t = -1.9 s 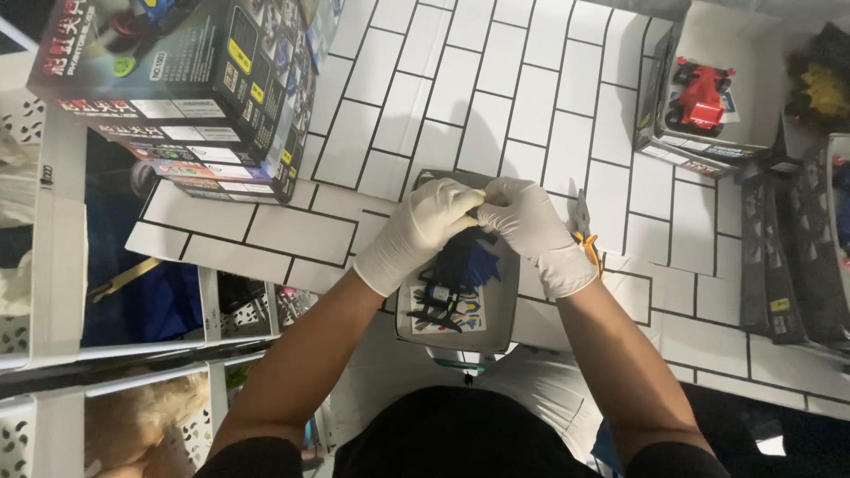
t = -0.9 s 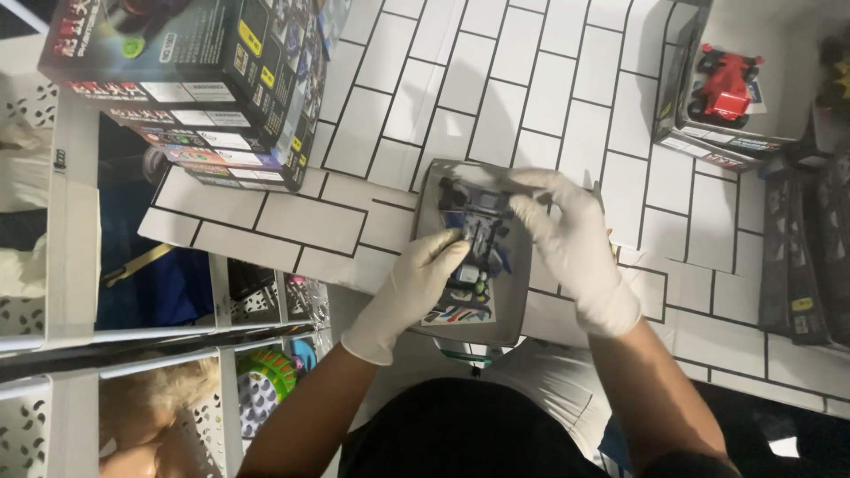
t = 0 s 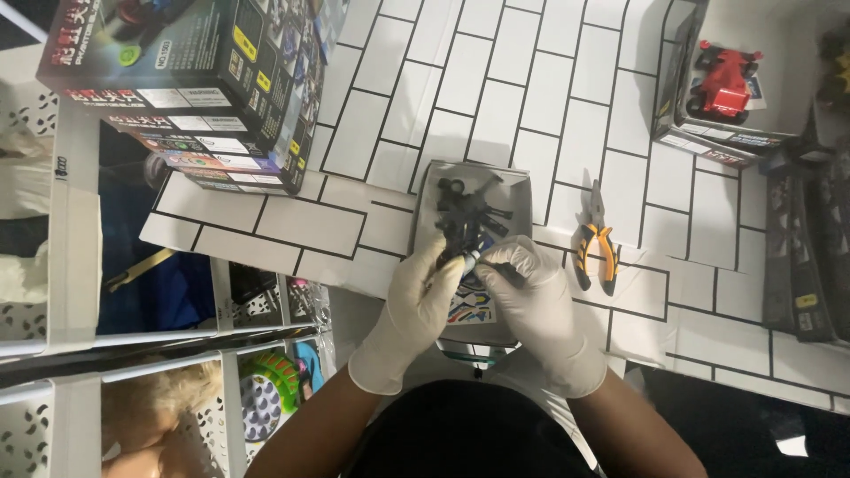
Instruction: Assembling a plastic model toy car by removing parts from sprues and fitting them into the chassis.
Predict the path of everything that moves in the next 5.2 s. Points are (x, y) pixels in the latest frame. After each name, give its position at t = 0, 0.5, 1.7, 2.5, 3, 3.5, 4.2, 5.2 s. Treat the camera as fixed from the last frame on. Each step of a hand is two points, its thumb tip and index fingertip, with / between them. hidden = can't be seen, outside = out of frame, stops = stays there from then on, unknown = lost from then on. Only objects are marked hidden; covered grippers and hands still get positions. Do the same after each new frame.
black toy car chassis: (461, 250) (446, 232) (465, 254) (473, 280) (473, 280) (473, 280) (473, 280) (474, 262)
orange-handled pliers: (595, 239) (595, 239) (595, 239) (598, 226) (532, 272) (528, 264) (553, 246) (604, 246)
small silver motor: (469, 263) (461, 240) (517, 274) (484, 251) (462, 236) (467, 231) hidden hidden
left hand: (461, 260)/(475, 233) (456, 241)/(460, 197) (483, 276)/(441, 227) (461, 234)/(476, 235) (460, 224)/(490, 223) (465, 223)/(491, 226) (474, 200)/(473, 179) (471, 229)/(463, 219)
right hand: (476, 265)/(481, 262) (487, 257)/(483, 252) (530, 270)/(523, 259) (577, 260)/(619, 232) (551, 310)/(524, 253) (550, 296)/(518, 247) (542, 289)/(538, 234) (493, 321)/(500, 267)

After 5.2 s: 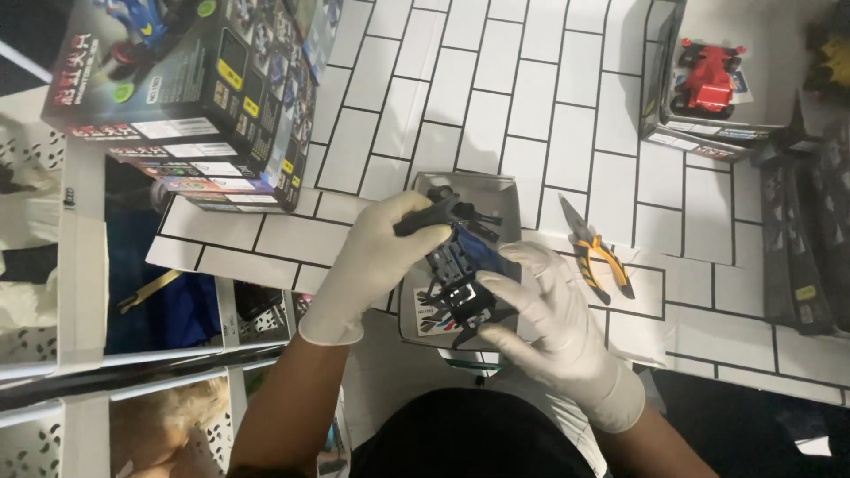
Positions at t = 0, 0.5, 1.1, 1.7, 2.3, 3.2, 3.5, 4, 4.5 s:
black toy car chassis: (449, 270) (434, 279) (393, 263) (401, 271) (392, 278) (363, 288) (384, 267) (413, 266) (369, 240)
left hand: (450, 238)/(444, 228) (450, 229)/(452, 223) (415, 221)/(412, 213) (427, 229)/(430, 219) (428, 228)/(432, 223) (432, 222)/(429, 223) (430, 218)/(433, 213) (444, 226)/(446, 211) (426, 261)/(401, 231)
right hand: (479, 326)/(481, 273) (474, 314)/(458, 291) (491, 271)/(486, 271) (452, 295)/(432, 277) (445, 288)/(436, 286) (438, 290)/(435, 294) (448, 280)/(447, 281) (473, 272)/(470, 267) (505, 270)/(530, 248)

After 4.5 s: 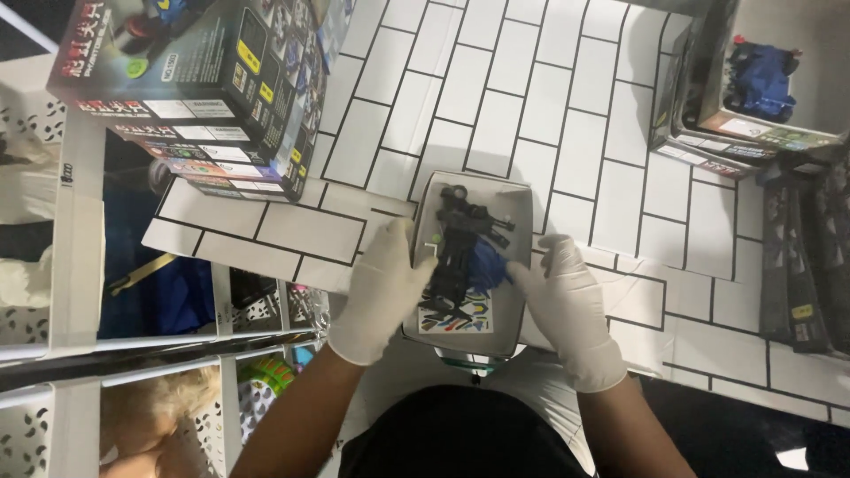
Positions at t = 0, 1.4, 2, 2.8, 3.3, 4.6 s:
cardboard box tray of kit parts: (469, 264) (405, 236) (443, 230) hidden hidden hidden
box lid with blue race car picture: hidden (546, 245) (579, 180) (459, 221) (464, 225) (470, 225)
left hand: (434, 260)/(410, 227) (359, 223)/(353, 215) (477, 280)/(447, 207) (438, 319)/(392, 243) (428, 308)/(403, 308) (430, 309)/(417, 264)
right hand: (511, 273)/(537, 251) (463, 250)/(467, 236) (659, 256)/(679, 214) (510, 258)/(510, 217) (504, 263)/(507, 231) (521, 319)/(528, 273)

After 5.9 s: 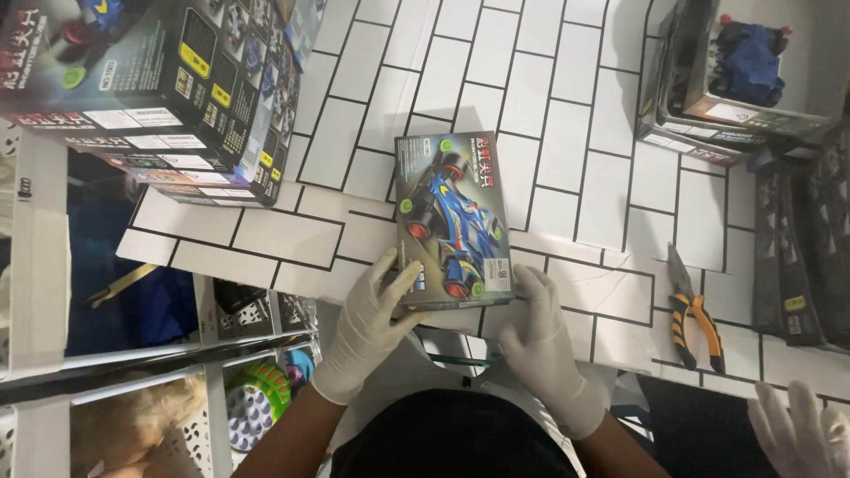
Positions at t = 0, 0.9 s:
box lid with blue race car picture: (452, 220) (639, 264)
left hand: (428, 312)/(415, 267) (554, 326)/(545, 264)
right hand: (514, 319)/(517, 267) (672, 382)/(722, 347)

